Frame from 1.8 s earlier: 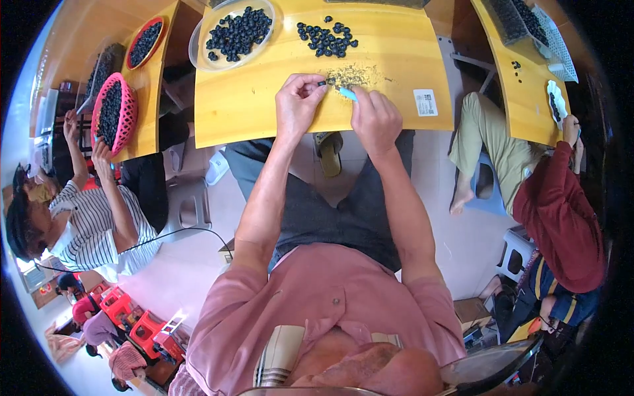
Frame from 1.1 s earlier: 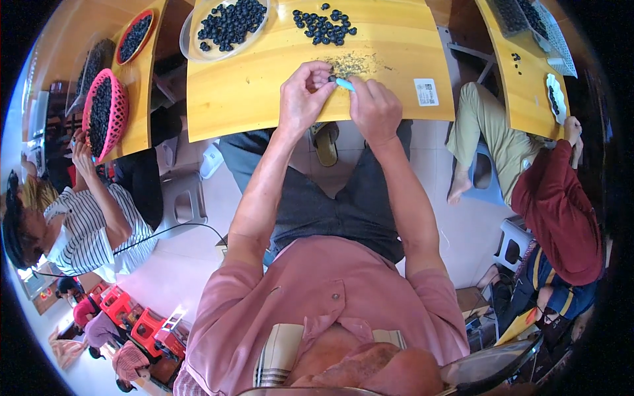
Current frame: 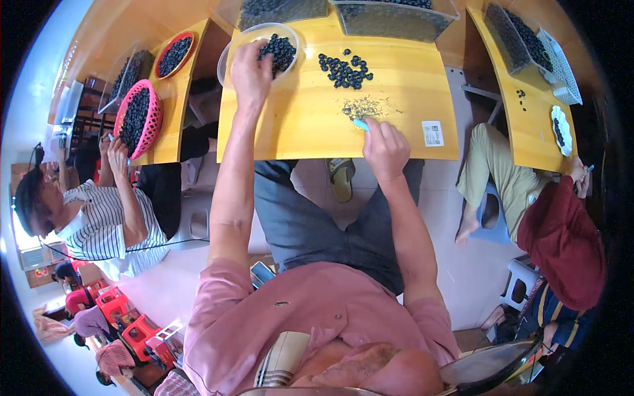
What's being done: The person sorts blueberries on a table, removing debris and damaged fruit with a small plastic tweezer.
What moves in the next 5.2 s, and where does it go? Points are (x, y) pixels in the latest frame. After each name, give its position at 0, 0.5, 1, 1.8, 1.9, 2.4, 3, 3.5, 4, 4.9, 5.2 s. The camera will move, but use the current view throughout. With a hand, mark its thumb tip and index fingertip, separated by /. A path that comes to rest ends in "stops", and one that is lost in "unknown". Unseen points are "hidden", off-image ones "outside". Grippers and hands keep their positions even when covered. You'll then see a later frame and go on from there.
dark blueberry: hidden (327, 82) (327, 92) (348, 118) (347, 119) (345, 118) hidden hidden hidden hidden hidden
dark blueberry: hidden hidden hidden hidden hidden hidden hidden (336, 83) (336, 111) (347, 121) (346, 119)
left hand: (272, 57)/(270, 45) (328, 84)/(326, 76) (329, 96)/(326, 89) (349, 123)/(345, 110) (349, 123)/(345, 109) (347, 122)/(340, 111) (270, 62)/(265, 50) (340, 88)/(332, 80) (340, 114)/(335, 106) (350, 125)/(344, 113) (348, 123)/(339, 112)

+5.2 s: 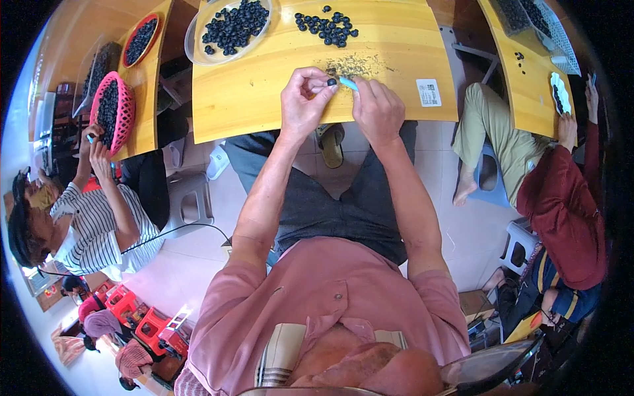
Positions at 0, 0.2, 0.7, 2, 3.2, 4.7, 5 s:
dark blueberry: hidden hidden hidden (297, 50) (333, 82) hidden hidden
left hand: (334, 87)/(323, 75) (328, 84)/(322, 74) (242, 21)/(244, 9) (302, 52)/(303, 45) (334, 87)/(328, 71) (281, 21)/(288, 9) (301, 32)/(304, 20)

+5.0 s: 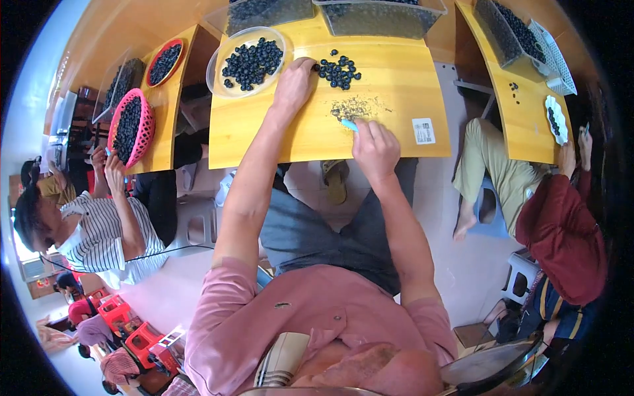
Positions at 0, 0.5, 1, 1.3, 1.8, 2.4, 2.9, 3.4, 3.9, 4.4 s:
small light-blue plastic tool: (349, 125) (348, 124) (349, 124) (349, 125) (350, 125) (350, 125) (350, 125) (352, 120) (366, 115) (366, 115)
dark blueberry: (316, 67) (311, 84) (309, 93) (306, 98) (310, 101) (337, 118) (339, 120) (335, 117) (269, 82) hidden
left hand: (312, 72)/(315, 60) (306, 90)/(306, 78) (316, 94)/(311, 87) (315, 99)/(306, 90) (315, 104)/(308, 98) (338, 122)/(334, 107) (339, 125)/(335, 108) (336, 122)/(329, 106) (272, 86)/(269, 78) (306, 78)/(303, 69)
right hand: (359, 128)/(359, 122) (359, 128)/(359, 123) (360, 128)/(360, 124) (359, 128)/(359, 123) (358, 128)/(360, 124) (358, 128)/(358, 120) (357, 130)/(359, 122) (360, 127)/(361, 119) (371, 125)/(372, 110) (377, 120)/(373, 110)

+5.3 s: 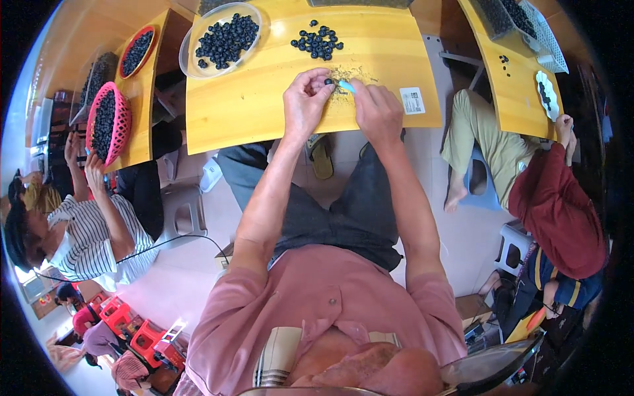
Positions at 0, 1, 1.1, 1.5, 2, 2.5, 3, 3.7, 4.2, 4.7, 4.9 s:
left hand: (332, 86)/(327, 72) (332, 87)/(322, 72) (331, 87)/(322, 73) (332, 89)/(325, 74) (332, 89)/(325, 77) (333, 89)/(326, 83) (330, 87)/(328, 78) (333, 90)/(327, 77) (331, 89)/(326, 75) (234, 36)/(229, 25) (282, 43)/(282, 31)

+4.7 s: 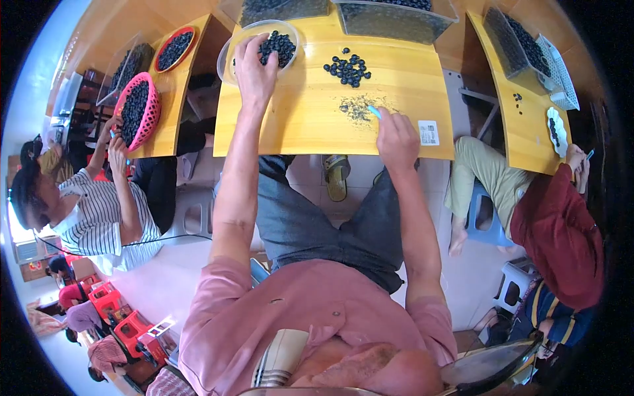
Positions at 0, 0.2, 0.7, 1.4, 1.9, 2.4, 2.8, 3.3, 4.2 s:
dark blueberry: (327, 67) (327, 67) (320, 72) (351, 108) (352, 108) (356, 111) stops
left hand: (274, 52)/(271, 41) (316, 66)/(317, 54) (324, 78)/(319, 69) (354, 113)/(350, 99) (356, 113)/(352, 102) (358, 116)/(354, 104) (358, 118)/(354, 104) (357, 116)/(350, 103) (356, 118)/(348, 108)

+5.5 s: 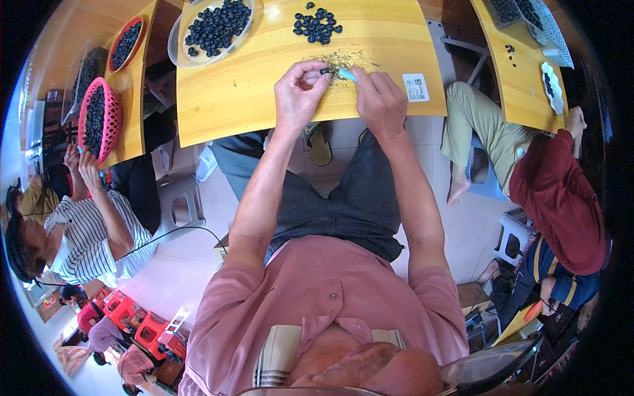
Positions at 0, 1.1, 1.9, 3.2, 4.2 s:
dark blueberry: hidden hidden hidden (301, 14) (328, 73)
left hand: (329, 77)/(325, 67) (330, 78)/(322, 61) (270, 54)/(268, 49) (305, 20)/(303, 12) (330, 79)/(325, 64)

